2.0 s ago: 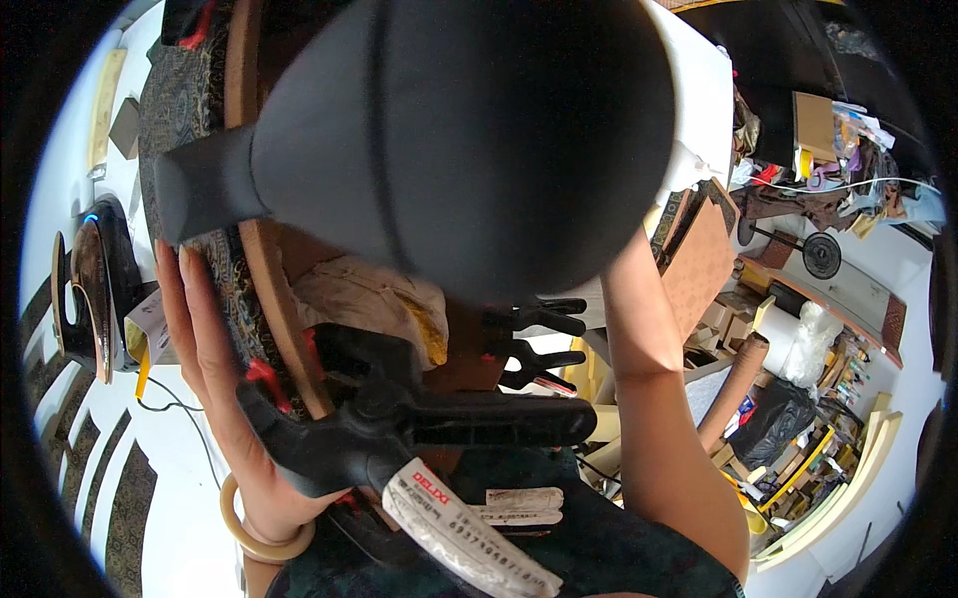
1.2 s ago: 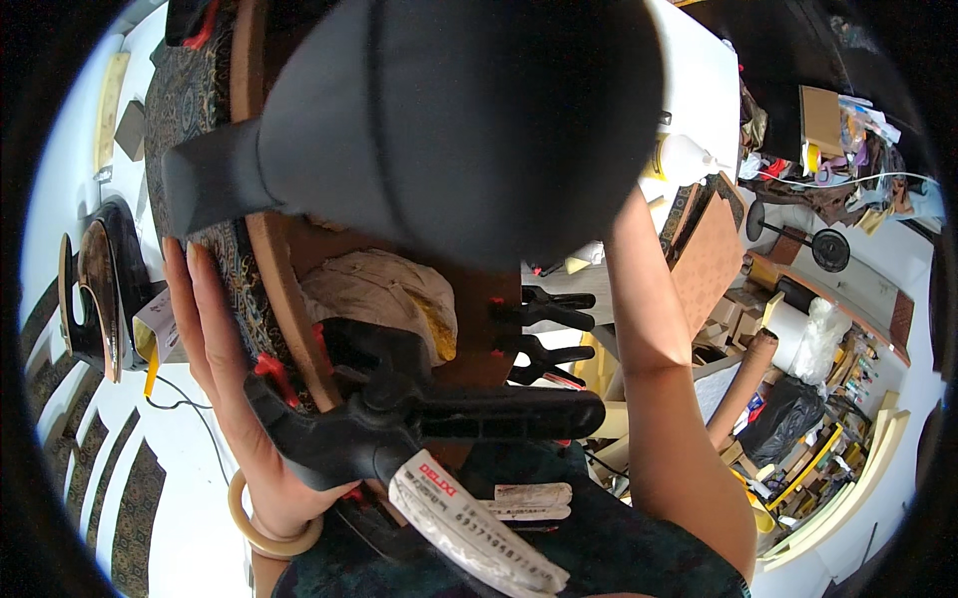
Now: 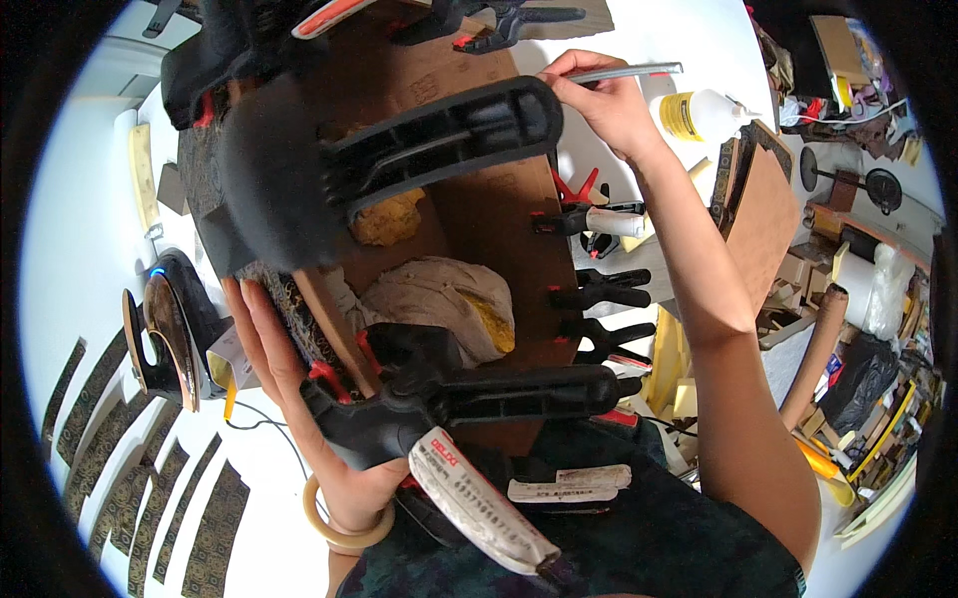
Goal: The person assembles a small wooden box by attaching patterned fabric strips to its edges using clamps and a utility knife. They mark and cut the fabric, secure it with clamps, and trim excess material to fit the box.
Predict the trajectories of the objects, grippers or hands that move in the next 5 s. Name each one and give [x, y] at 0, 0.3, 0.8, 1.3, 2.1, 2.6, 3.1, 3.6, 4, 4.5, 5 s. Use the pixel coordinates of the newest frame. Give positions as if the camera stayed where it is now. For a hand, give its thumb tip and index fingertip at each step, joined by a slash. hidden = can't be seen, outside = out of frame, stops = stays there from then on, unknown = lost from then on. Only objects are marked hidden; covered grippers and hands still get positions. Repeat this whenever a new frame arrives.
gray utility knife with red end: [614, 72] [611, 75] [606, 75] [565, 66] [546, 64] [547, 71] [541, 63] [634, 77] [658, 92] [565, 93] hidden
right hand: [541, 86]/[542, 89] [542, 86]/[542, 90] [538, 87]/[538, 91] [526, 78]/[544, 83] [517, 105]/[532, 97] [520, 111]/[534, 110] [520, 104]/[534, 108] [607, 66]/[586, 84] [572, 88]/[564, 80] [568, 91]/[562, 82] [566, 84]/[559, 69]

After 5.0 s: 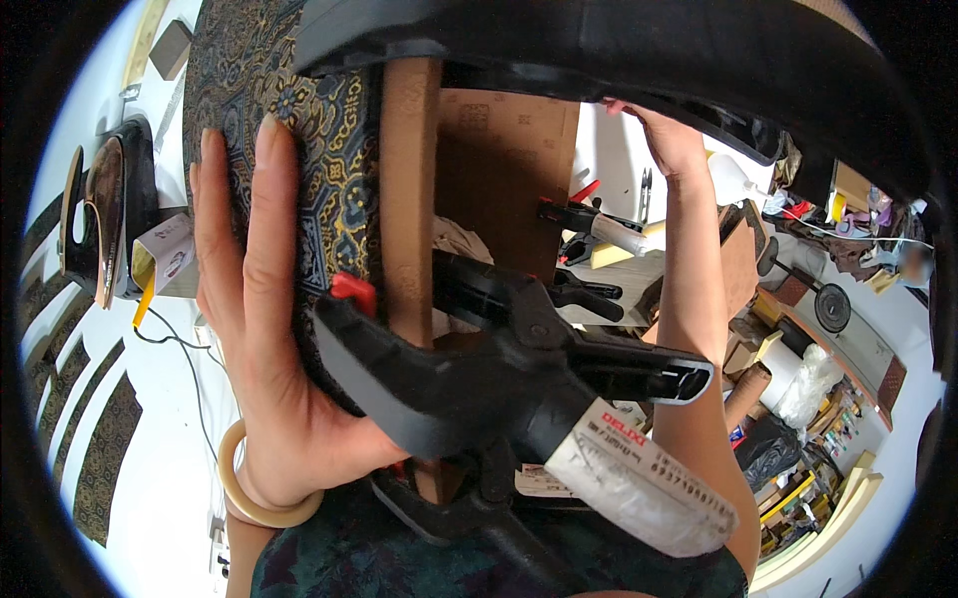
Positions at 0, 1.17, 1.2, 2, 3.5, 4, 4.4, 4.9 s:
yellow-handled corded mini iron: [145, 299] [145, 299] [145, 299] [145, 299] [142, 298] [151, 269] hidden hidden
right hand: [612, 94]/[611, 77] [622, 88]/[623, 81] [626, 87]/[627, 79] [547, 131]/[552, 112] [120, 307]/[141, 272] [138, 265]/[144, 263] unknown

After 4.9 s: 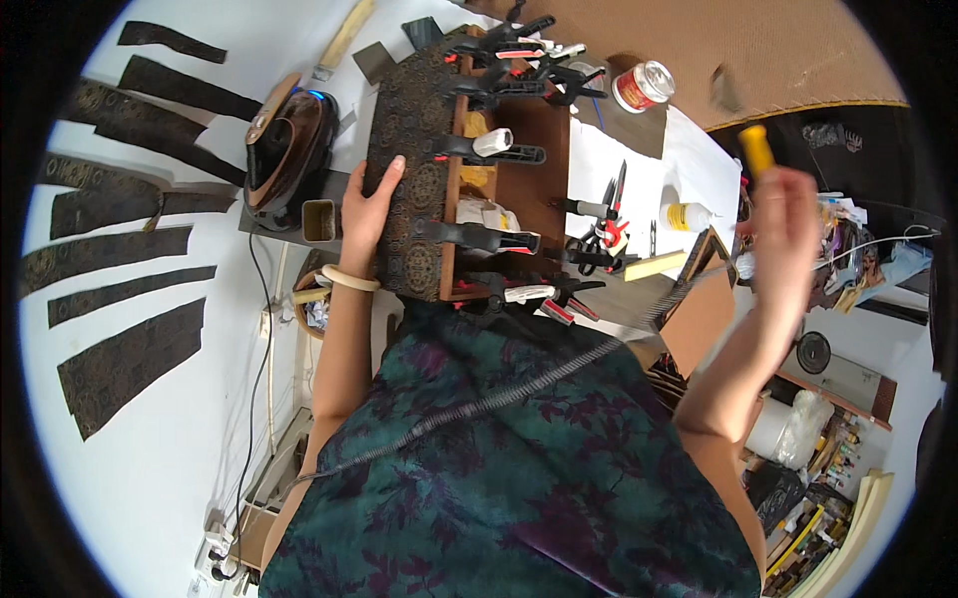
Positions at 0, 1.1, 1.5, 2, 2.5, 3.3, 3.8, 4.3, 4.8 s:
yellow-handled corded mini iron: [756, 149] [579, 167] [575, 169] [573, 171] [574, 165] [571, 161] [571, 162] [571, 167] [571, 170]
left hand: [399, 162]/[367, 166] [387, 181]/[362, 172] [389, 178]/[362, 169] [387, 179]/[362, 171] [388, 176]/[362, 169] [386, 177]/[362, 170] [384, 176]/[360, 169] [370, 182]/[359, 171] [373, 183]/[362, 172]
right hand: [767, 172]/[762, 177] [579, 183]/[588, 175] [574, 186]/[583, 178] [571, 186]/[578, 181] [572, 182]/[579, 179] [571, 178]/[577, 173] [571, 177]/[577, 173] [570, 181]/[576, 177] [569, 186]/[574, 180]

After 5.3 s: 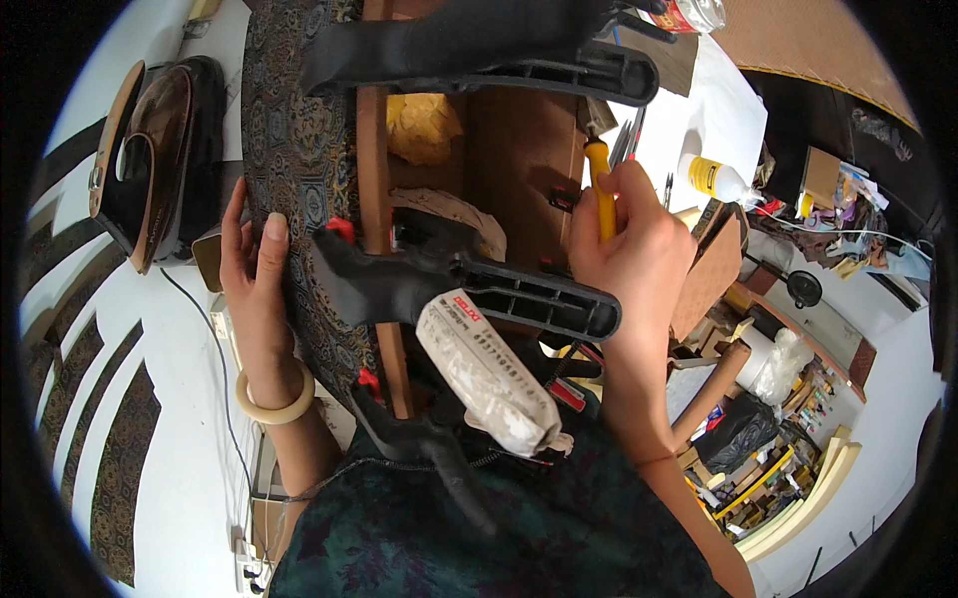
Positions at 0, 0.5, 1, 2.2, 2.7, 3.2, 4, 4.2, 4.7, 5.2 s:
gray utility knife with red end: [636, 132] [636, 132] [636, 132] [636, 132] [636, 132] [636, 132] [636, 132] [636, 132] [665, 123] [699, 122]
yellow-handled corded mini iron: [597, 160] [598, 146] [600, 153] [600, 143] [875, 363] [129, 279] [239, 262] [239, 262] hidden hidden
left hand: [272, 213]/[246, 183] [271, 213]/[246, 181] [271, 212]/[248, 182] [274, 209]/[244, 179] [282, 200]/[261, 175] [314, 184]/[273, 157] [279, 189]/[257, 169] [285, 186]/[265, 161] [270, 212]/[244, 178] [277, 217]/[242, 183]
right hand: [596, 201]/[606, 185] [593, 187]/[606, 174] [598, 189]/[606, 179] [601, 178]/[608, 166] [869, 459]/[865, 447] [96, 295]/[108, 272] outside [691, 131]/[685, 131] [653, 122]/[654, 127] [719, 93]/[668, 75]

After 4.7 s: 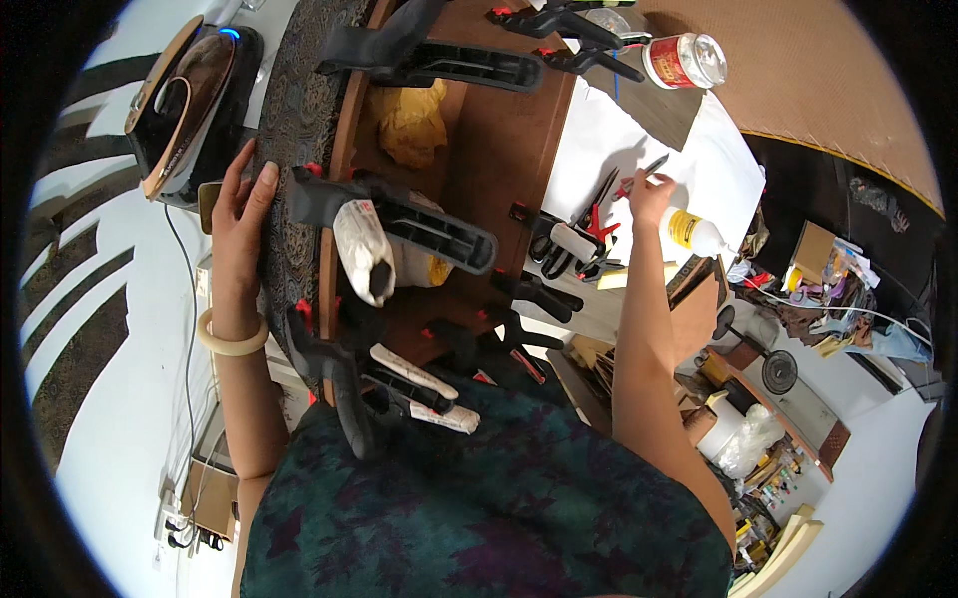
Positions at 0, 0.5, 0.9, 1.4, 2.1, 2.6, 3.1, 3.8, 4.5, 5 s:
gray utility knife with red end: [648, 170] [656, 152] [634, 133] stops
right hand: [638, 170]/[640, 176] [689, 134]/[644, 115] [604, 119]/[603, 120] [593, 123]/[590, 121] [596, 121]/[593, 121] [594, 122]/[593, 122] [598, 123]/[596, 123] [594, 116]/[595, 119] stops

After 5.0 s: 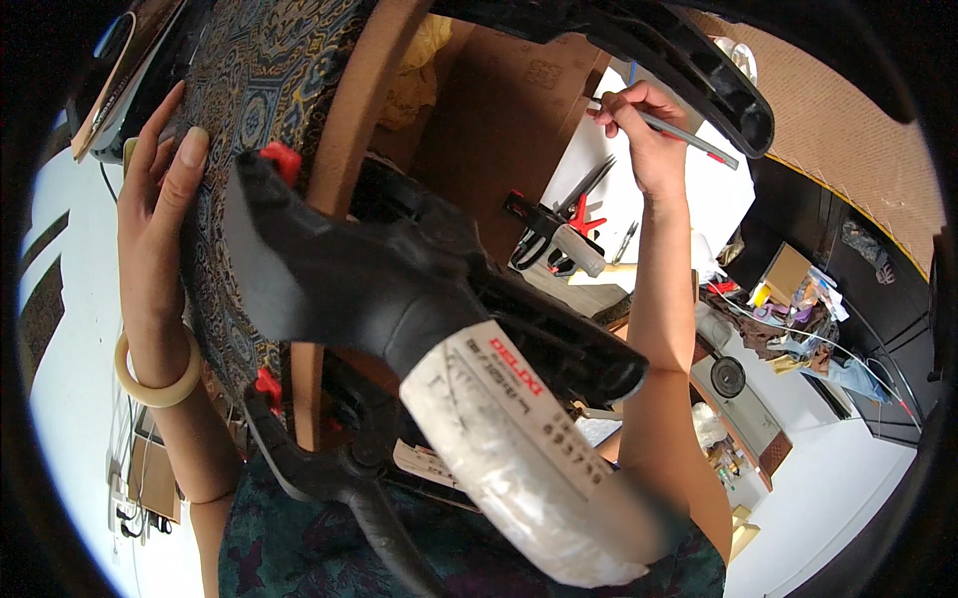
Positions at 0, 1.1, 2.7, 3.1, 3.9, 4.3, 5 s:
gray utility knife with red end: [668, 127] [667, 130] [682, 146] [615, 101] [669, 143] [694, 166] [660, 131]
right hand: [609, 100]/[611, 108] [611, 99]/[610, 107] [643, 98]/[631, 107] [587, 79]/[596, 77] [601, 90]/[589, 107] [667, 127]/[640, 120] [619, 104]/[611, 100]

